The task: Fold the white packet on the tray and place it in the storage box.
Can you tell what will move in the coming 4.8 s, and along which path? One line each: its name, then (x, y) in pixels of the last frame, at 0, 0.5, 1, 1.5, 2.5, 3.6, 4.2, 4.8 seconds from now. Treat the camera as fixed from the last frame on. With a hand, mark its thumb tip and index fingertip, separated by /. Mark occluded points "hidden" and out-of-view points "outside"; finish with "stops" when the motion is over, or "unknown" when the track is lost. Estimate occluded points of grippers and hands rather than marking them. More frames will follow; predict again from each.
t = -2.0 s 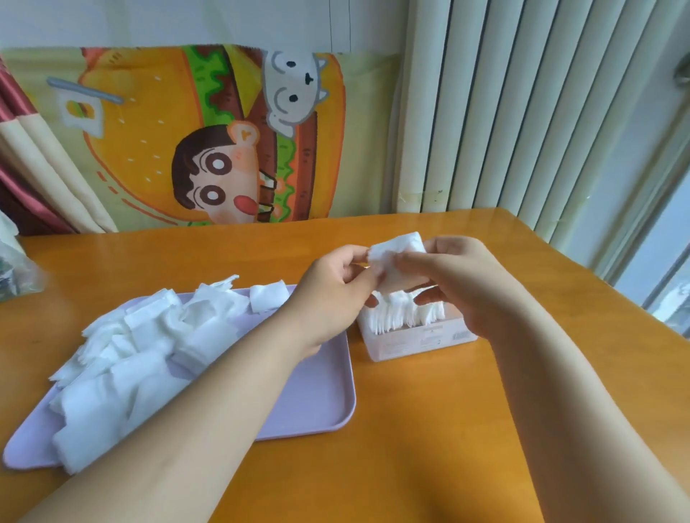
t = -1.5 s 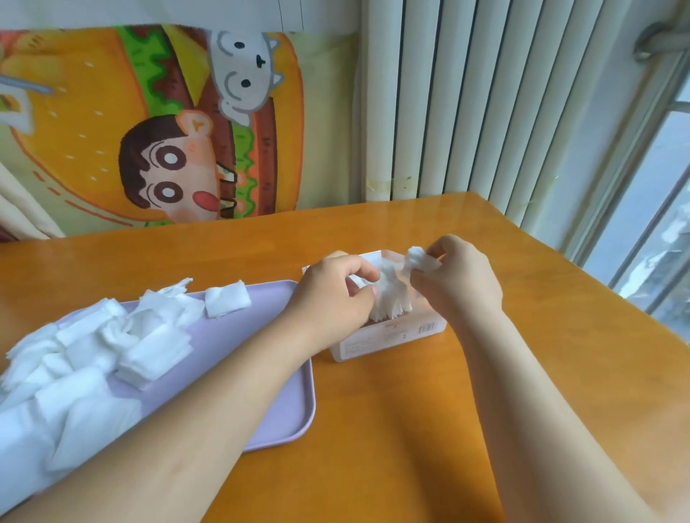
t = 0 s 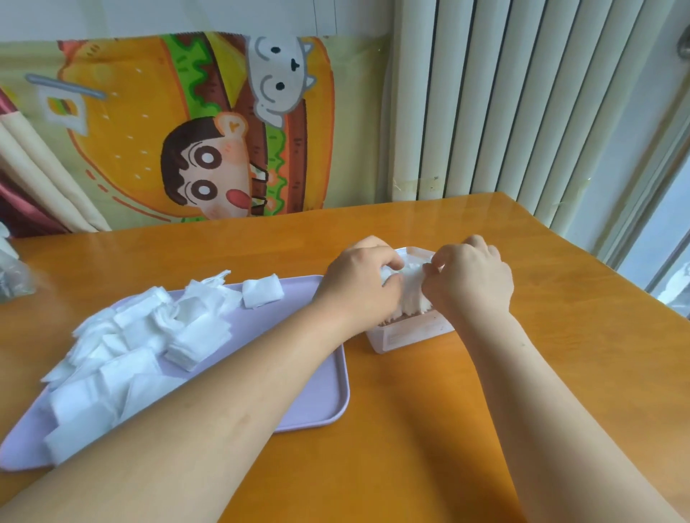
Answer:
stack of white cotton pads: (425, 276) (444, 278) (444, 278) (444, 278) (444, 278) hidden hidden hidden
pile of loose white cotton pads: (135, 350) (135, 350) (148, 346) (206, 324) (197, 326) stops
white cotton pads: (262, 290) (271, 295) (282, 335) (290, 348) (274, 346) (279, 348) (284, 335) (292, 339)
white cotton pad: hidden hidden hidden hidden hidden hidden (229, 408) (222, 390)
left hand: (394, 275)/(400, 269) (293, 326)/(296, 313) (208, 351)/(200, 310) (249, 362)/(234, 316) (258, 350)/(259, 319) (263, 347)/(254, 339) (252, 345)/(256, 329) (226, 388)/(253, 343)
right hand: (433, 261)/(435, 261) (315, 303)/(302, 298) (296, 339)/(309, 356) (285, 353)/(286, 338) (291, 329)/(290, 313) (268, 356)/(268, 352) (296, 338)/(277, 321) (285, 345)/(292, 333)

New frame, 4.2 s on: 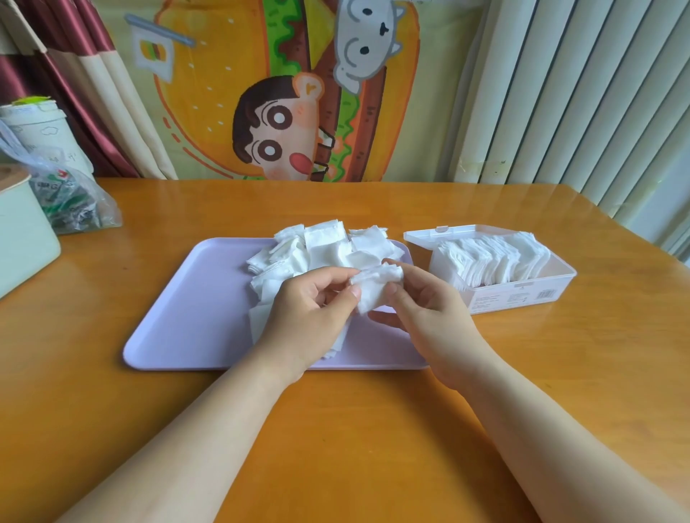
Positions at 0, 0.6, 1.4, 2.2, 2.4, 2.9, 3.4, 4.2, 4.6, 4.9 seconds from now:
white cotton pads: (374, 286) (380, 291) (380, 286) (365, 301) (372, 302) (368, 310) (379, 291) (369, 295) (364, 306) (364, 307)
white cotton pad: (332, 341) (326, 324) (357, 303) (359, 309) hidden hidden hidden hidden hidden hidden
white cotton pad: hidden hidden (333, 337) (333, 337) (333, 337) (325, 332) (359, 319) (362, 321) hidden hidden
left hand: (354, 287)/(362, 272) (322, 326)/(345, 289) (351, 308)/(351, 287) (357, 298)/(351, 287) (343, 319)/(337, 297) (325, 332)/(327, 313) (352, 320)/(344, 305) (356, 312)/(350, 304) (361, 320)/(349, 282) (360, 321)/(357, 308)
right hand: (393, 287)/(375, 270) (381, 293)/(388, 282) (378, 301)/(366, 288) (372, 295)/(353, 303) (372, 299)/(368, 288) (374, 309)/(359, 289) (380, 304)/(384, 271) (384, 308)/(377, 283) (375, 317)/(370, 286) (390, 310)/(368, 279)

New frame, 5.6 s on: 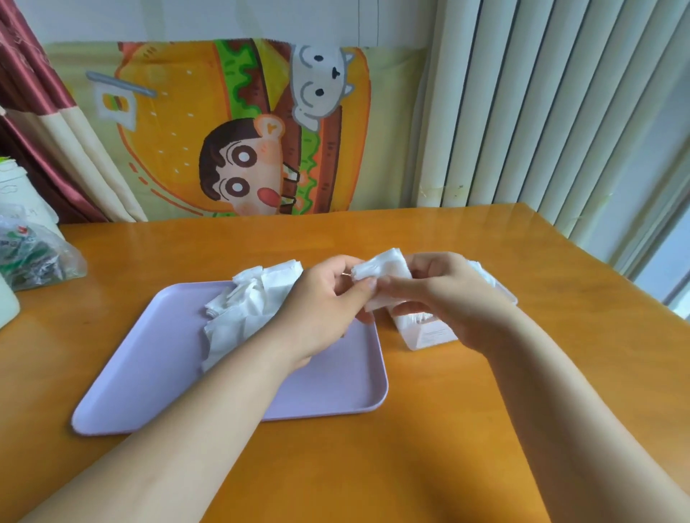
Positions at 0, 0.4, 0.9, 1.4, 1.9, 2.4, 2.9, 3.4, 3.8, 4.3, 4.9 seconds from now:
white cotton pads: (382, 274) (473, 244) (518, 251) (501, 254) (480, 260) (462, 271) (462, 273) (455, 278) (459, 279) hidden hidden
left hand: (371, 280)/(378, 275) (436, 254)/(441, 240) (498, 292)/(490, 284) (477, 284)/(468, 283) (461, 290)/(450, 296) (448, 287)/(445, 301) (460, 293)/(454, 283) (455, 284)/(447, 289) (433, 288)/(425, 270) (412, 297)/(411, 288) (410, 293)/(411, 275)
right hand: (378, 285)/(378, 283) (480, 250)/(477, 253) (516, 258)/(516, 259) (492, 259)/(506, 264) (474, 269)/(488, 261) (461, 288)/(467, 292) (463, 272)/(464, 274) (473, 276)/(452, 271) (484, 271)/(464, 259) (448, 274)/(442, 264) (427, 296)/(433, 311)

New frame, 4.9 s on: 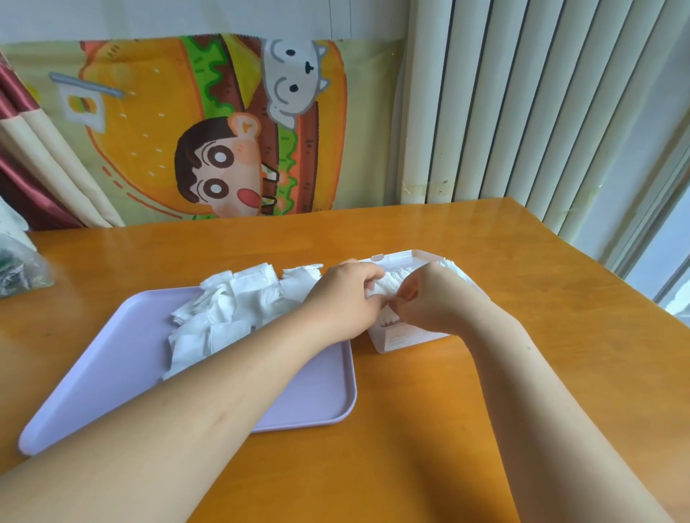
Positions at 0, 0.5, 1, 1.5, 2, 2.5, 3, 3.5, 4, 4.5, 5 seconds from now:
small bunch of white cotton pads: hidden (289, 331) (281, 330) (287, 347) (285, 345) (285, 345) (271, 360) (269, 367) (298, 345) (306, 343) (296, 344)
white cotton pad: hidden hidden (238, 338) (237, 350) (192, 383) (212, 374) (267, 365) hidden hidden hidden hidden
white cotton pad: hidden hidden hidden hidden (233, 348) (233, 348) (238, 345) (244, 343) (248, 340) (226, 338) (238, 338)
left hand: (381, 295)/(384, 277) (245, 343)/(255, 342) (239, 350)/(243, 321) (239, 347)/(245, 326) (185, 404)/(199, 368) (219, 378)/(221, 358) (260, 353)/(260, 347) (261, 359)/(261, 354) (242, 347)/(242, 307) (223, 346)/(225, 341) (240, 350)/(232, 333)
right hand: (399, 298)/(406, 315) (288, 341)/(277, 320) (282, 331)/(292, 311) (294, 346)/(296, 328) (279, 357)/(276, 345) (283, 358)/(277, 344) (297, 352)/(289, 340) (286, 358)/(278, 338) (310, 343)/(310, 329) (316, 345)/(314, 342) (301, 343)/(306, 341)

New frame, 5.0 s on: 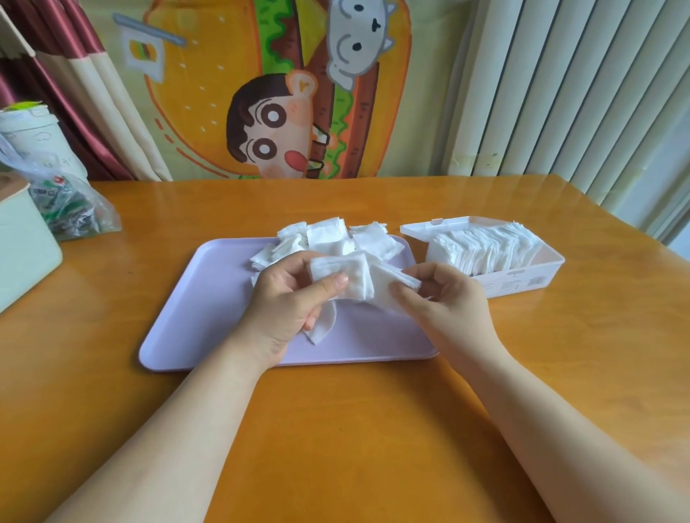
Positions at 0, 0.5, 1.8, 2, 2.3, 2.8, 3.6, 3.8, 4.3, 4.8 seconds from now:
small bunch of white cotton pads: (392, 286) (369, 298) (367, 292) (367, 292) (366, 293) (372, 292) (380, 300) (378, 301) (383, 295) (377, 292)
white cotton pad: (342, 276) (363, 300) hidden hidden hidden hidden hidden hidden hidden hidden
white cotton pad: (321, 322) hidden hidden hidden hidden hidden (326, 318) (331, 320) (337, 314) (367, 316)
left hand: (349, 284)/(335, 271) (360, 299)/(357, 292) (352, 288)/(344, 285) (352, 290)/(344, 287) (352, 287)/(343, 286) (356, 291)/(348, 286) (322, 310)/(310, 297) (324, 310)/(316, 312) (330, 305)/(322, 310) (363, 311)/(362, 301)
right hand: (398, 285)/(403, 284) (393, 293)/(379, 283) (392, 299)/(377, 278) (391, 298)/(378, 278) (380, 304)/(375, 279) (394, 296)/(383, 275) (384, 307)/(368, 278) (389, 305)/(368, 278) (387, 300)/(389, 267) (387, 309)/(383, 283)

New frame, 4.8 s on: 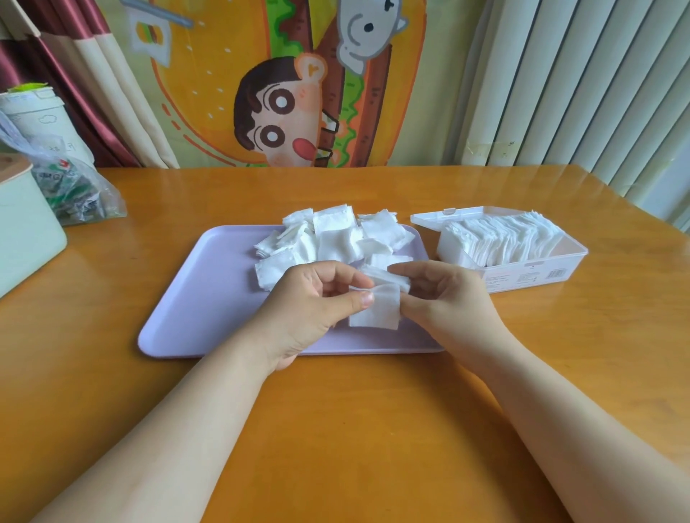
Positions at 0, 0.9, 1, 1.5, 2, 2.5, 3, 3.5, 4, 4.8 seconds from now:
small bunch of white cotton pads: (385, 280) (406, 272) (432, 256) (434, 259) (422, 265) (400, 260) (393, 265) (400, 272) (410, 271) (419, 274)
white cotton pad: hidden hidden (384, 271) (375, 268) (359, 258) (387, 286) (387, 289) hidden hidden hidden
white cotton pad: hidden hidden hidden hidden (371, 285) hidden hidden hidden (361, 274) (373, 286)
left hand: (370, 300)/(369, 289) (361, 281)/(357, 276) (363, 282)/(361, 276) (377, 272)/(374, 254) (365, 259)/(356, 253) (383, 286)/(387, 266) (388, 289)/(381, 265) (389, 288)/(385, 266) (346, 268)/(353, 256) (364, 292)/(368, 260)
right hand: (396, 298)/(391, 272) (416, 273)/(414, 256) (437, 261)/(440, 243) (440, 263)/(446, 244) (426, 267)/(433, 248) (405, 277)/(409, 255) (404, 280)/(400, 258) (418, 286)/(405, 256) (412, 278)/(412, 252) (421, 279)/(424, 257)

